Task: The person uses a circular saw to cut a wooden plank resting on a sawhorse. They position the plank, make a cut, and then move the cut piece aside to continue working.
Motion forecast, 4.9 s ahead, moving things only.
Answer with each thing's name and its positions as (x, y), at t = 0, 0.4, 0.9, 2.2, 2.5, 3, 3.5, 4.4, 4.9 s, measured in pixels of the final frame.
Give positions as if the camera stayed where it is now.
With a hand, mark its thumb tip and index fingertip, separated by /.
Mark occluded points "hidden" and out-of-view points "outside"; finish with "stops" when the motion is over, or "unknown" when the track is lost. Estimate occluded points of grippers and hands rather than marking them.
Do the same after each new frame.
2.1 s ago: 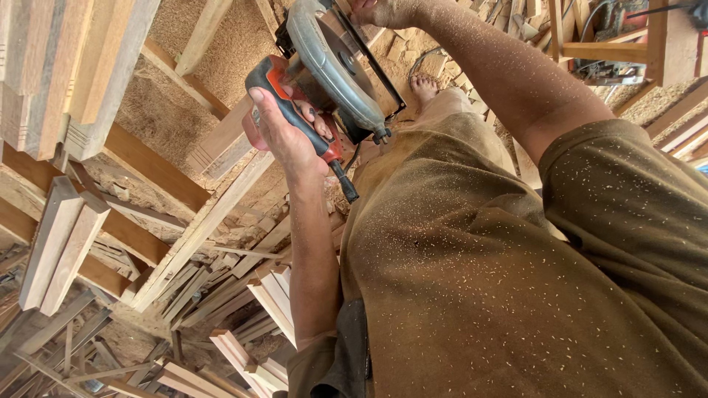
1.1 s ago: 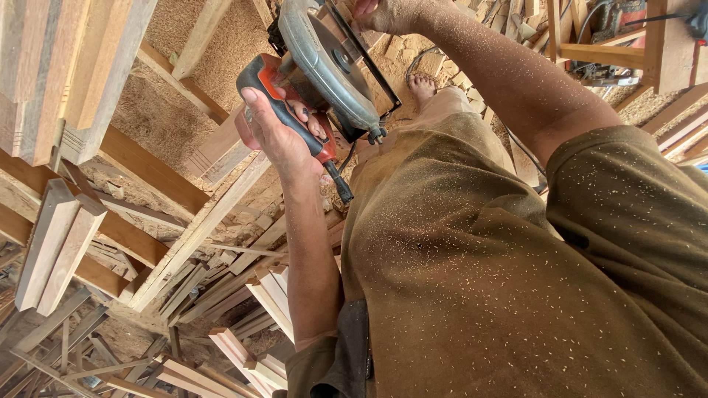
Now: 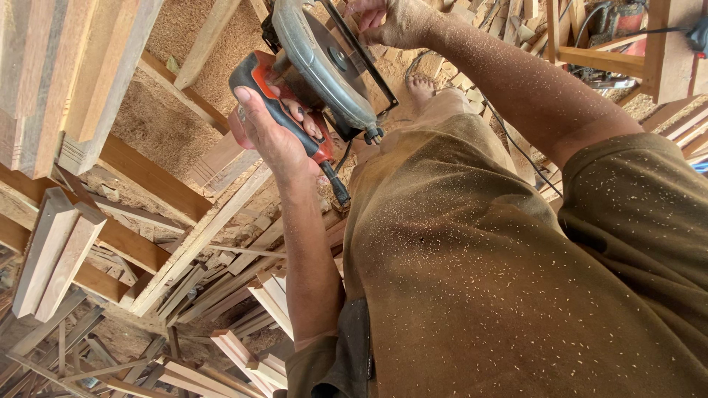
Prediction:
grey and orange circular saw: (311, 76) (302, 65) (283, 45) (258, 58) (251, 101) (176, 246) (156, 234) (161, 233) (153, 233)
brown wooden plank with kerf cuts: (281, 97) (279, 96) (286, 102) (274, 105) (279, 98) (274, 87) (294, 65) (271, 88) outside
left hand: (237, 95)/(275, 96) (220, 77)/(263, 81) (194, 50)/(242, 58) (171, 54)/(219, 59) (173, 128)/(218, 114) (130, 283)/(165, 259) (121, 259)/(145, 235) (130, 259)/(145, 234) (115, 268)/(132, 242)
right hand: (359, 38)/(353, 19) (361, 41)/(344, 12) (356, 26)/(338, 11) (339, 42)/(332, 19) (339, 26)/(327, 4) outside outside (254, 128)/(255, 90) outside

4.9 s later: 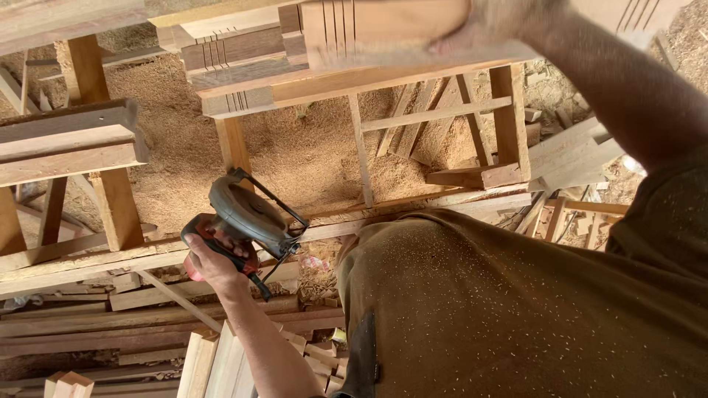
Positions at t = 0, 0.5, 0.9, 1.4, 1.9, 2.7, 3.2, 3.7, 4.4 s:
grey and orange circular saw: (242, 226) (243, 220) (242, 220) (239, 220) (225, 217) (229, 222) (235, 223) (236, 222) (231, 218)
brown wooden plank with kerf cuts: (487, 22) (463, 15) (448, 10) (436, 5) outside outside outside hidden hidden
left hand: (186, 236)/(204, 219) (184, 237)/(208, 221) (184, 236)/(207, 222) (182, 234)/(207, 223) (175, 218)/(203, 220) (175, 220)/(197, 216) (176, 235)/(198, 220) (180, 232)/(202, 227) (177, 225)/(201, 225)

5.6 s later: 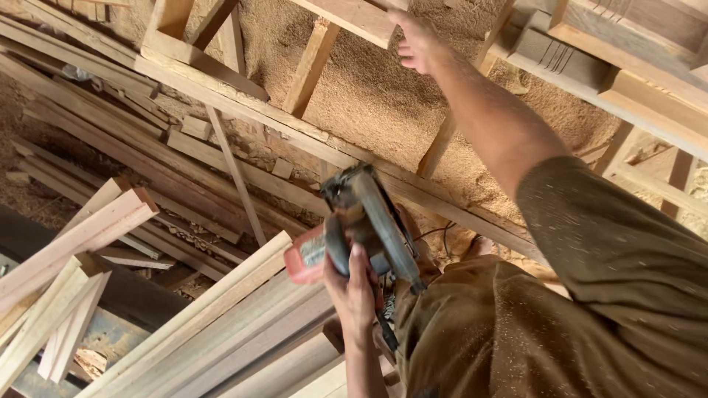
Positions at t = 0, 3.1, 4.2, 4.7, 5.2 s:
grey and orange circular saw: (356, 230) (637, 330) (640, 332) (649, 339) (641, 331)
long pinkish wooden plank with grey edge: (337, 11) (662, 321) (649, 317) (639, 313) (643, 317)
left hand: (357, 244)/(353, 236) (633, 317)/(612, 313) (636, 321)/(613, 316) (648, 329)/(621, 324) (640, 322)/(618, 311)
right hand: (383, 10)/(401, 22) (582, 274)/(591, 262) (575, 278)/(586, 265) (573, 275)/(582, 262) unknown

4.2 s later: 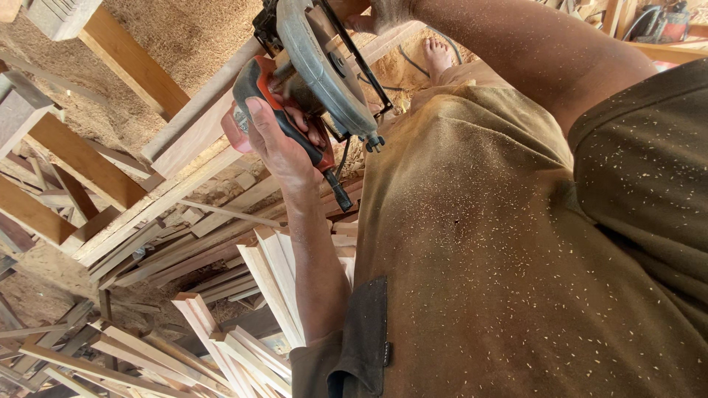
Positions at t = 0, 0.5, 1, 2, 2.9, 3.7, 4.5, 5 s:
grey and orange circular saw: (310, 80) (311, 80) (309, 78) (293, 57) (314, 102) (286, 81) (276, 89) (284, 127)
long pinkish wooden plank with grey edge: (301, 55) (303, 57) (313, 52) (331, 43) (323, 49) (331, 48) (339, 61) (352, 41)
left hand: (246, 107)/(280, 98) (247, 107)/(284, 100) (247, 105)/(279, 88) (226, 72)/(262, 65) (260, 128)/(274, 101) (224, 105)/(246, 83) (220, 94)/(250, 83) (199, 155)/(237, 122)

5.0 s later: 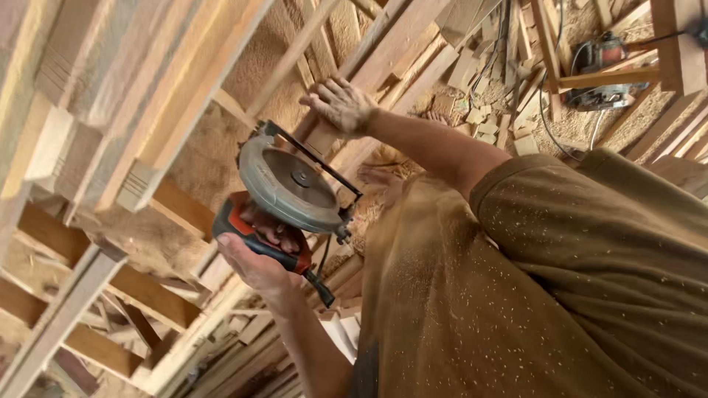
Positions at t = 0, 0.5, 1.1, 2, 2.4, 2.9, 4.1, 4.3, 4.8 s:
grey and orange circular saw: (284, 197) (349, 190) (410, 105) (412, 94) (412, 95) (414, 94) (401, 84) (396, 81) (382, 65)
long pinkish wooden plank with grey edge: (332, 124) (317, 142) (297, 167) (302, 163) stops
left hand: (222, 233)/(249, 204) (298, 238)/(312, 200) (373, 127)/(384, 119) (367, 115)/(383, 118) (367, 116)/(383, 119) (369, 116)/(385, 120) (357, 100)/(372, 104) (351, 97)/(367, 102) (329, 72)/(348, 81)

